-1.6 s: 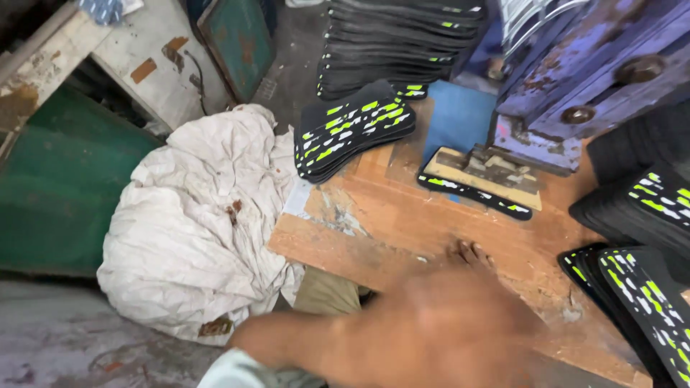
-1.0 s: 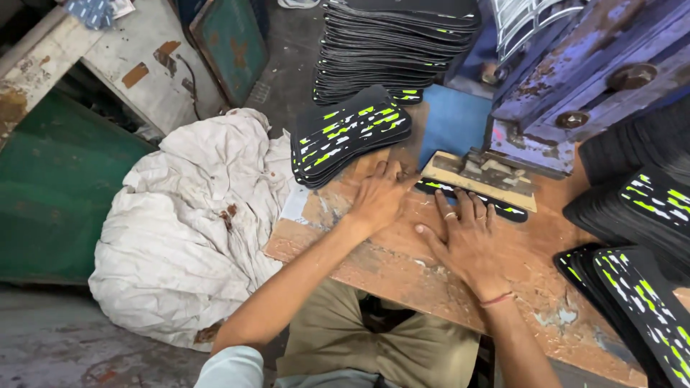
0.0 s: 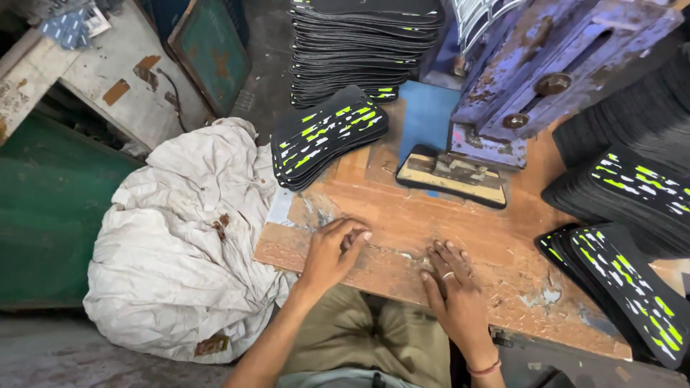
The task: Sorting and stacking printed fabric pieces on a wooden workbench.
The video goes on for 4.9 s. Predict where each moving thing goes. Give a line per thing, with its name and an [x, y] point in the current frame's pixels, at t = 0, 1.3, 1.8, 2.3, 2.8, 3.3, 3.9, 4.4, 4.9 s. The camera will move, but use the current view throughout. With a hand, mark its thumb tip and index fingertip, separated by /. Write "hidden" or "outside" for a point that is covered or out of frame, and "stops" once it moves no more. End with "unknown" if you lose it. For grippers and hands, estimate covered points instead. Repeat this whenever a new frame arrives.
black fabric piece with green and white print: [451, 191] [451, 191] [452, 183] [356, 215] [359, 223] [354, 224] [332, 125] [328, 132] [328, 132]
black fabric piece with green and white print: [631, 287] [462, 247] [460, 242] [463, 233] [451, 189] stops
black fabric piece with green and white print: hidden [626, 278] [626, 278] [626, 278] [626, 278] [626, 278] [644, 284] [471, 252] [470, 253]
left hand: [366, 235]/[365, 229] [365, 230]/[363, 220] [405, 176]/[398, 148] [312, 237]/[321, 223] [327, 234]/[321, 235] [320, 233]/[319, 226] [292, 137]/[283, 131] [375, 221]/[372, 201] [400, 186]/[385, 157]
right hand: [425, 276]/[431, 252] [430, 267]/[441, 240] [429, 262]/[440, 234] [410, 279]/[431, 234] [399, 214]/[418, 183] [424, 279]/[441, 245] [592, 283]/[614, 259] [440, 266]/[456, 238] [440, 265]/[455, 239]

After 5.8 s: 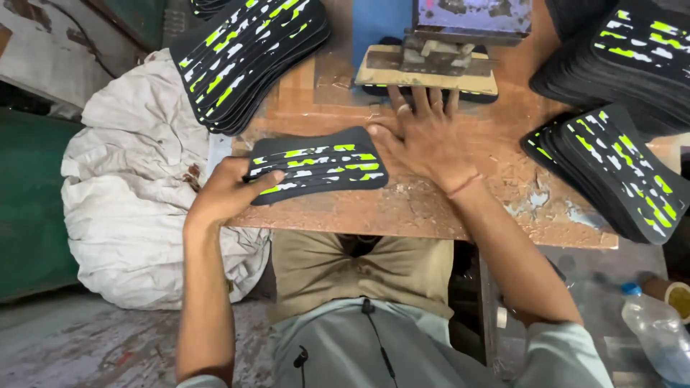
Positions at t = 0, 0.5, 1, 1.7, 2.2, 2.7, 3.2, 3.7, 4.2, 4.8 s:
black fabric piece with green and white print: [317, 165] [318, 166] [312, 170] [249, 47] [249, 47] [249, 47] [249, 47] [249, 47] [249, 47] hidden
black fabric piece with green and white print: [428, 93] [423, 101] [423, 101] [423, 101] [423, 101] [430, 92] [305, 179] [320, 184] [318, 177] [245, 38]
black fabric piece with green and white print: [625, 172] [625, 172] [625, 172] [459, 182] [452, 166] [453, 169] [436, 108] [422, 103] stops
black fabric piece with green and white print: hidden hidden hidden [631, 171] [631, 171] [631, 171] [631, 171] [631, 171] [631, 171] [619, 153]
left hand: [278, 176]/[275, 179] [284, 182]/[281, 180] [273, 180]/[271, 174] [295, 143]/[282, 121] [331, 140]/[311, 107] [372, 88]/[374, 71] [262, 189]/[256, 189] [283, 185]/[278, 185] [279, 181]/[277, 177] [218, 88]/[180, 52]
right hand: [370, 137]/[392, 85] [385, 176]/[401, 129] [412, 214]/[428, 173] [429, 212]/[433, 183] [412, 197]/[426, 164] [410, 202]/[424, 165] [383, 164]/[403, 111] [379, 164]/[391, 117] [402, 218]/[415, 176] [602, 175]/[623, 150]

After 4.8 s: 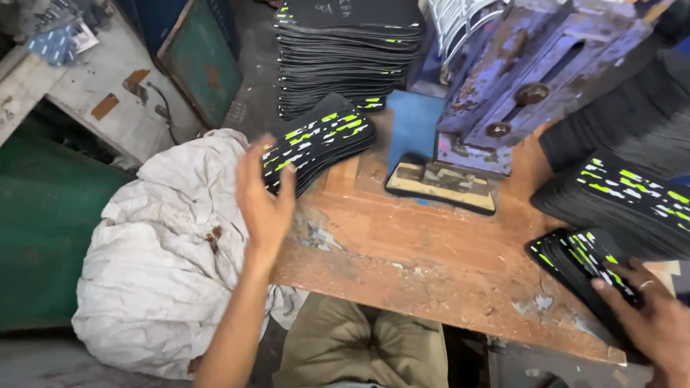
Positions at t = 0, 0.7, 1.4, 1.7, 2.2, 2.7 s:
black fabric piece with green and white print: [439, 199] [439, 199] [442, 195] [337, 242] [343, 248] [304, 136]
black fabric piece with green and white print: [609, 269] [454, 262] [455, 261] [450, 263] [441, 196] [432, 198]
left hand: [295, 171]/[278, 145] [354, 222]/[346, 199] [399, 195]/[400, 182] [295, 261]/[304, 250] [307, 258]/[305, 262] [286, 144]/[244, 119]
right hand: [597, 288]/[614, 268] [428, 282]/[438, 263] [430, 280]/[440, 260] [407, 310]/[425, 270] [392, 224]/[412, 188] [397, 228]/[410, 194]

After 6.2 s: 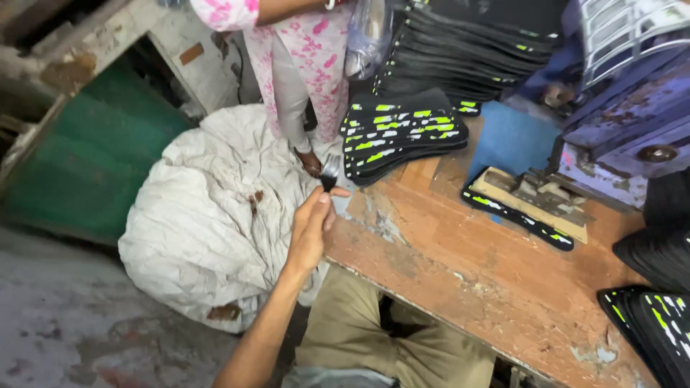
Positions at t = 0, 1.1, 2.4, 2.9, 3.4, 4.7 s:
black fabric piece with green and white print: [517, 219] [517, 219] [517, 219] [517, 219] [517, 219] [508, 242]
small black plastic fork: [329, 176] [482, 336] hidden hidden outside hidden
left hand: [325, 197]/[348, 201] [461, 336]/[468, 334] unknown

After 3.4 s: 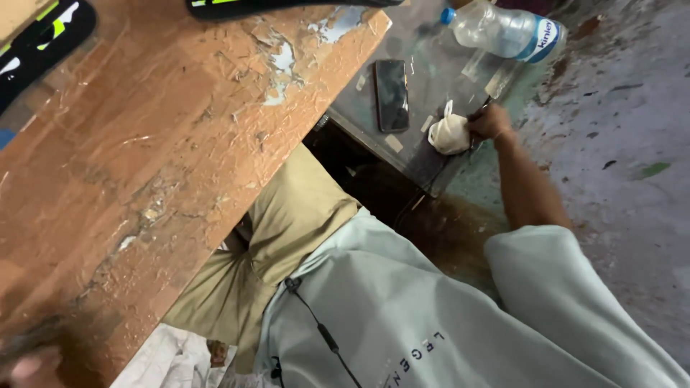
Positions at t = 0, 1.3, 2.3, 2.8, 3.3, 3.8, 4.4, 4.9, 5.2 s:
black fabric piece with green and white print: [38, 48] [9, 129] outside outside outside outside outside outside outside
black fabric piece with green and white print: hidden hidden hidden outside outside [31, 342] [46, 331] outside outside
small knotted white bag: [450, 134] hidden [458, 167] stops
left hand: [97, 344]/[78, 335] outside [33, 366]/[36, 370] outside outside outside outside outside outside
right hand: [472, 125]/[477, 122] [42, 305]/outside [176, 319]/[129, 275] [291, 41]/outside [185, 293]/[144, 262] [150, 287]/[110, 255] [183, 331]/[108, 297] outside [46, 315]/outside

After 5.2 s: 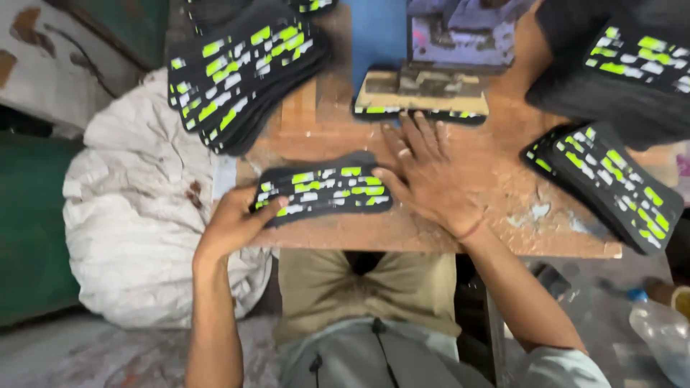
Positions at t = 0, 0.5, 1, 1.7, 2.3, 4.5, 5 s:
black fabric piece with green and white print: [323, 190] [320, 185] [225, 46] [239, 54] [239, 54] hidden hidden
black fabric piece with green and white print: [419, 113] [424, 114] [424, 114] [424, 114] [422, 110] [228, 48] [228, 48]
black fabric piece with green and white print: [619, 185] [619, 185] [616, 164] [449, 175] [445, 170] [410, 110] [410, 110]
black fabric piece with green and white print: hidden hidden hidden [626, 180] [626, 180] hidden [439, 181]
left hand: [285, 194]/[283, 191] [280, 198]/[274, 203] [198, 85]/[143, 44] [329, 166]/[316, 139] [364, 120]/[364, 94] [314, 169]/[308, 143] [327, 132]/[303, 101]
right hand: [377, 172]/[390, 124] [410, 221]/[425, 182] [590, 192]/[623, 164] [419, 202]/[434, 178] [402, 218]/[418, 178] [504, 160]/[518, 140] [411, 205]/[424, 179]

